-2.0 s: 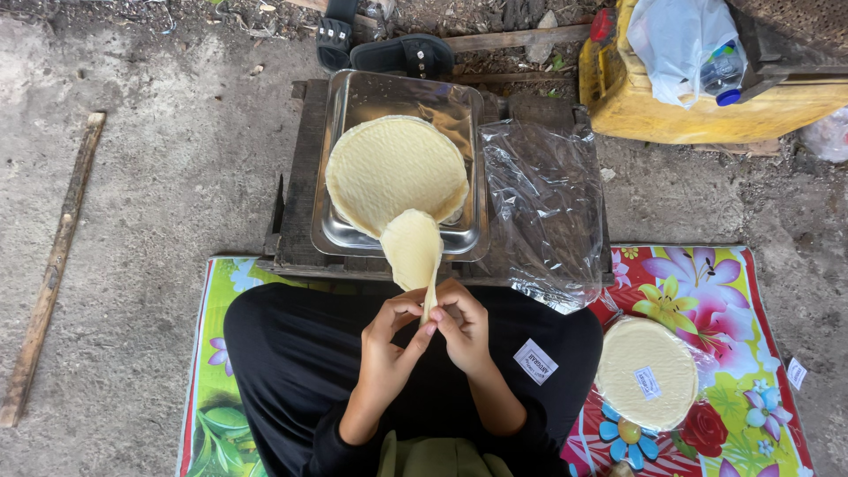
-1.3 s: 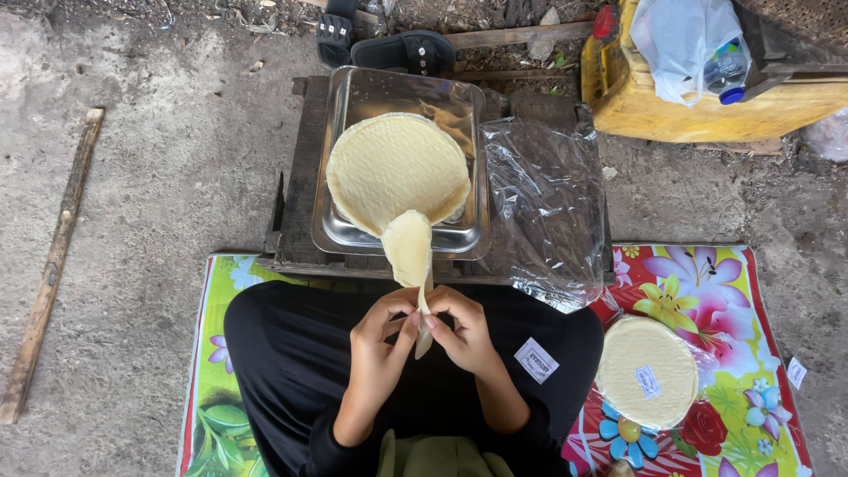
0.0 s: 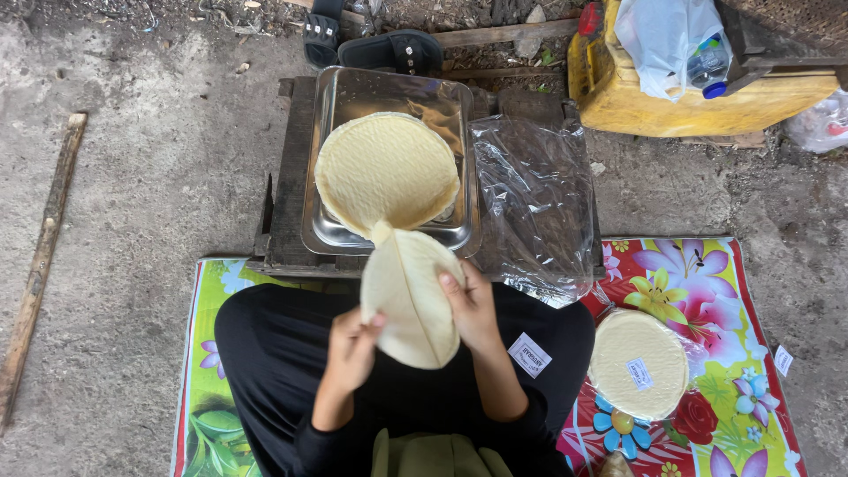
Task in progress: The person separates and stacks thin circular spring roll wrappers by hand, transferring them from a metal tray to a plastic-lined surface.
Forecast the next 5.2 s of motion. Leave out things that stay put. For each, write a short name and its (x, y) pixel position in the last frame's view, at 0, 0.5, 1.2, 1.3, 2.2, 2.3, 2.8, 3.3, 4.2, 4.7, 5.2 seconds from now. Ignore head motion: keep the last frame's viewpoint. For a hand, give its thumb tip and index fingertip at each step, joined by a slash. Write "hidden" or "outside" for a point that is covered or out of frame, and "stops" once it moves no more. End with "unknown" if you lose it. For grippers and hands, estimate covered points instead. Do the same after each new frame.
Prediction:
thin round spring roll wrapper: (394, 302) (211, 356) (323, 329) (328, 328) (410, 295) (413, 295) (400, 309) (397, 298) (391, 330) (389, 324) (325, 310)
thin round spring roll wrapper: hidden (545, 260) (417, 196) stops
left hand: (382, 316)/(383, 324) (174, 350)/(187, 300) (245, 333)/(272, 283) (254, 328)/(284, 284) (391, 310)/(397, 309) (393, 312)/(400, 309) (379, 310)/(381, 304) (380, 303)/(381, 295) (379, 302)/(379, 318) (377, 300)/(375, 311) (253, 311)/(284, 281)
right hand: (442, 274)/(436, 266) (575, 250)/(576, 224) (401, 282)/(376, 281) (407, 290)/(389, 290) (394, 326)/(398, 304) (397, 327)/(405, 305) (412, 303)/(413, 301) (386, 300)/(389, 284) (386, 309)/(387, 300) (402, 285)/(404, 290) (478, 248)/(468, 255)

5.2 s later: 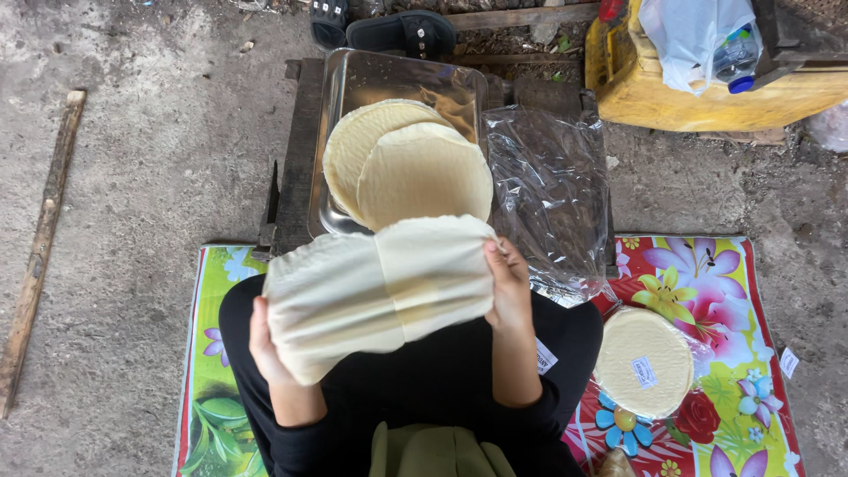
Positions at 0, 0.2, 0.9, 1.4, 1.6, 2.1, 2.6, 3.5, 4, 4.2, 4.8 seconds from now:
thin round spring roll wrapper: (331, 305) (321, 324) (305, 336) (396, 361) (408, 361) (520, 324) (572, 218) (565, 214) stops
thin round spring roll wrapper: (437, 272) (472, 290) (559, 209) (564, 215) (564, 215) (564, 215) hidden hidden hidden hidden hidden
thin round spring roll wrapper: (424, 179) (424, 179) (424, 179) (424, 179) (424, 179) (424, 179) (424, 179) (424, 179) (426, 185) (423, 198) (439, 220)
left hand: (258, 304)/(289, 272) (224, 318)/(254, 280) (258, 325)/(284, 299) (384, 362)/(392, 323) (392, 351)/(411, 319) (484, 318)/(482, 315) (546, 194)/(537, 189) (375, 223)/(356, 203) (402, 237)/(393, 234) (416, 251)/(402, 247) (453, 285)/(442, 261)
right hand: (490, 245)/(479, 252) (544, 251)/(537, 245) (520, 234)/(529, 218) (433, 332)/(430, 276) (450, 331)/(437, 313) (569, 318)/(571, 309) (606, 181)/(611, 177) (597, 210)/(597, 190) (451, 257)/(456, 231) (456, 258)/(456, 247) (451, 268)/(445, 263)

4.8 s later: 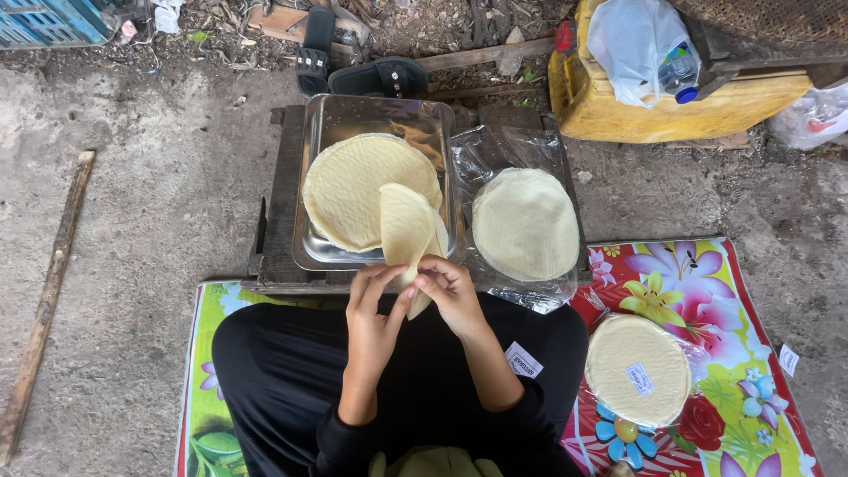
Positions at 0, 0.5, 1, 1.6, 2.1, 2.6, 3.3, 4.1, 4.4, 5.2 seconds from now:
thin round spring roll wrapper: (411, 236) (406, 235) (410, 250) (411, 274) (514, 210) (515, 214) (523, 245) (530, 226) (521, 225) (522, 224)
thin round spring roll wrapper: hidden hidden hidden hidden (333, 276) (325, 275) (326, 276) (329, 274) (328, 273) (390, 287)
left hand: (415, 290)/(401, 268) (400, 283)/(394, 273) (398, 283)/(399, 270) (349, 292)/(364, 290) (259, 285)/(278, 279) (264, 277)/(274, 266) (270, 276)/(276, 267) (274, 274)/(283, 266) (270, 278)/(287, 260) (406, 311)/(410, 286)
right hand: (418, 277)/(413, 273) (410, 275)/(406, 277) (433, 259)/(427, 257) (436, 234)/(438, 238) (545, 182)/(555, 185) (532, 189)/(530, 187) (537, 206)/(536, 202) (550, 182)/(552, 176) (541, 190)/(550, 165) (416, 307)/(411, 302)

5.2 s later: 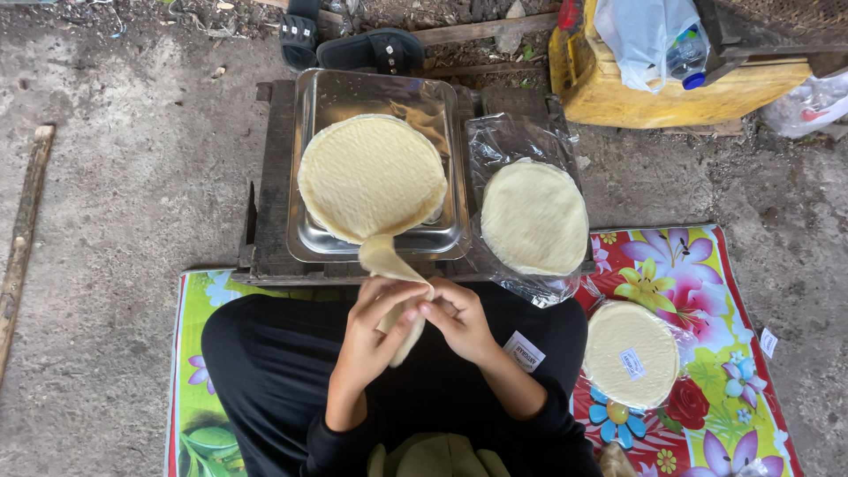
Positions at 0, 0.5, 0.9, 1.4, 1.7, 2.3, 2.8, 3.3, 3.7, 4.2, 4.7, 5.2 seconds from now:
thin round spring roll wrapper: (396, 285) (414, 294) (411, 297) (410, 308) (414, 281) (415, 296) (420, 294) (433, 300) (438, 296) (439, 283) (404, 259) (360, 284)
thin round spring roll wrapper: hidden hidden hidden hidden hidden hidden hidden hidden hidden hidden (506, 220) (527, 221)
left hand: (416, 312)/(421, 287) (431, 330)/(420, 306) (436, 330)/(420, 307) (392, 298)/(392, 294) (416, 297)/(418, 290) (415, 293)/(410, 282) (389, 279)/(391, 286) (427, 285)/(432, 284) (415, 281)/(417, 289) (404, 281)/(424, 289) (350, 268)/(373, 282) (341, 269)/(352, 262)
right hand: (421, 304)/(415, 298) (424, 319)/(427, 319) (421, 314)/(426, 317) (437, 293)/(436, 298) (426, 291)/(425, 291) (425, 296)/(425, 293) (443, 279)/(443, 282) (445, 282)/(439, 282) (471, 266)/(467, 274) (501, 251)/(496, 260) (556, 180)/(556, 188) (568, 184)/(567, 183)

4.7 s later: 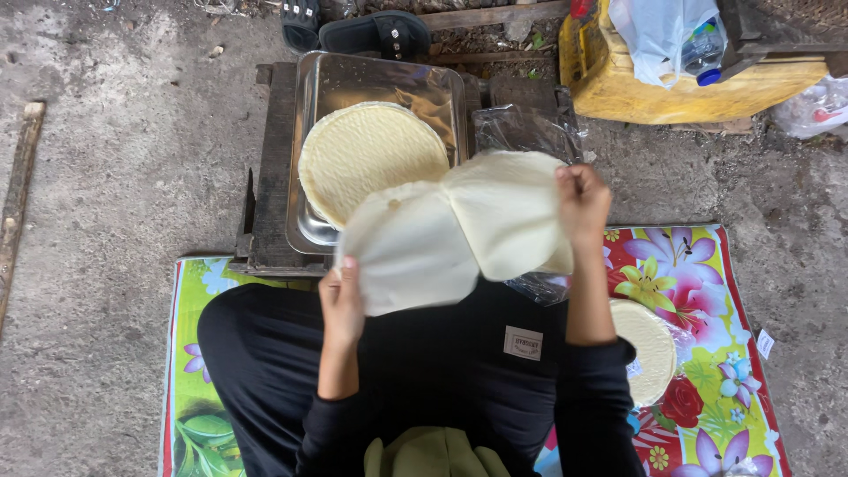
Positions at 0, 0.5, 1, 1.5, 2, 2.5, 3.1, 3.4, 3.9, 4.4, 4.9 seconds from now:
thin round spring roll wrapper: (404, 249) (359, 274) (365, 269) (370, 266) (371, 267) (378, 262) (394, 305) (448, 309) (543, 188) (542, 206) (533, 201)
thin round spring roll wrapper: (510, 212) (531, 215) (549, 270) (521, 228) (534, 214) (533, 208) (548, 218) (548, 218) (548, 218) hidden hidden
left hand: (349, 257)/(371, 271) (339, 258)/(351, 251) (346, 260)/(354, 260) (358, 258)/(366, 259) (360, 259)/(368, 259) (363, 259)/(371, 260) (398, 293)/(412, 286) (431, 288)/(438, 284) (531, 213)/(524, 210) (531, 262)/(529, 253) (390, 231)/(382, 209)
right hand: (560, 173)/(560, 180) (573, 177)/(572, 176) (560, 210)/(558, 201) (539, 197)/(536, 193) (558, 165)/(557, 159) (562, 167)/(566, 148) (458, 304)/(461, 252) (487, 298)/(486, 286) (592, 218)/(594, 208) (595, 239)/(590, 223) (578, 242)/(575, 228)

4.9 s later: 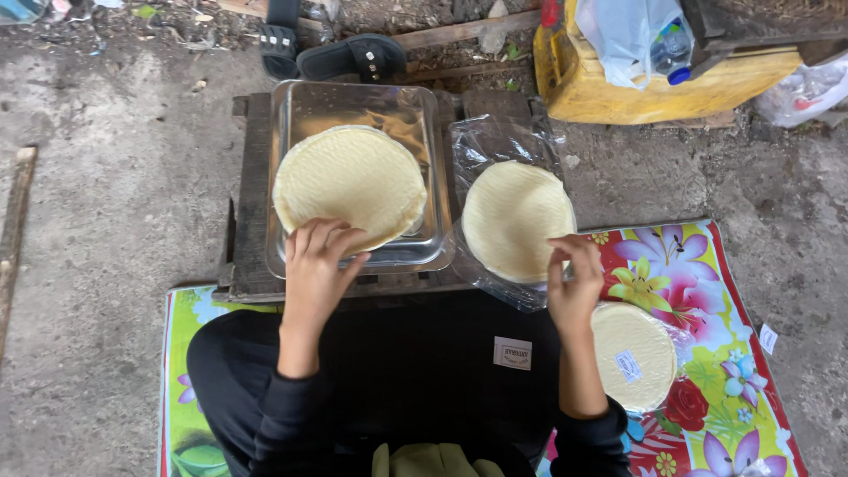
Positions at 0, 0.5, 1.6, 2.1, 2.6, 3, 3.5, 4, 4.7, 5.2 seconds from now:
stack of round spring roll wrappers: (348, 188) (350, 190) (366, 236) (365, 241) (345, 227) (350, 248) (335, 237) (335, 229) stops
thin bunch of spring roll wrappers: hidden hidden hidden hidden (428, 211) (535, 239) (464, 267) (423, 266) (438, 286) (433, 286)
left hand: (368, 255)/(358, 234) (340, 253)/(335, 249) (349, 296)/(348, 288) (365, 302)/(362, 294) (297, 255)/(304, 254) (276, 248)/(281, 247) (303, 266)/(302, 258) (385, 296)/(364, 274) (393, 320)/(387, 310) (394, 312)/(388, 305)
right hand: (559, 254)/(554, 241) (371, 263)/(364, 245) (363, 311)/(363, 279) (375, 303)/(377, 284) (476, 213)/(463, 214) (587, 222)/(565, 204) (507, 242)/(503, 234) (412, 290)/(409, 279) (412, 324)/(412, 318) (409, 317)/(414, 310)

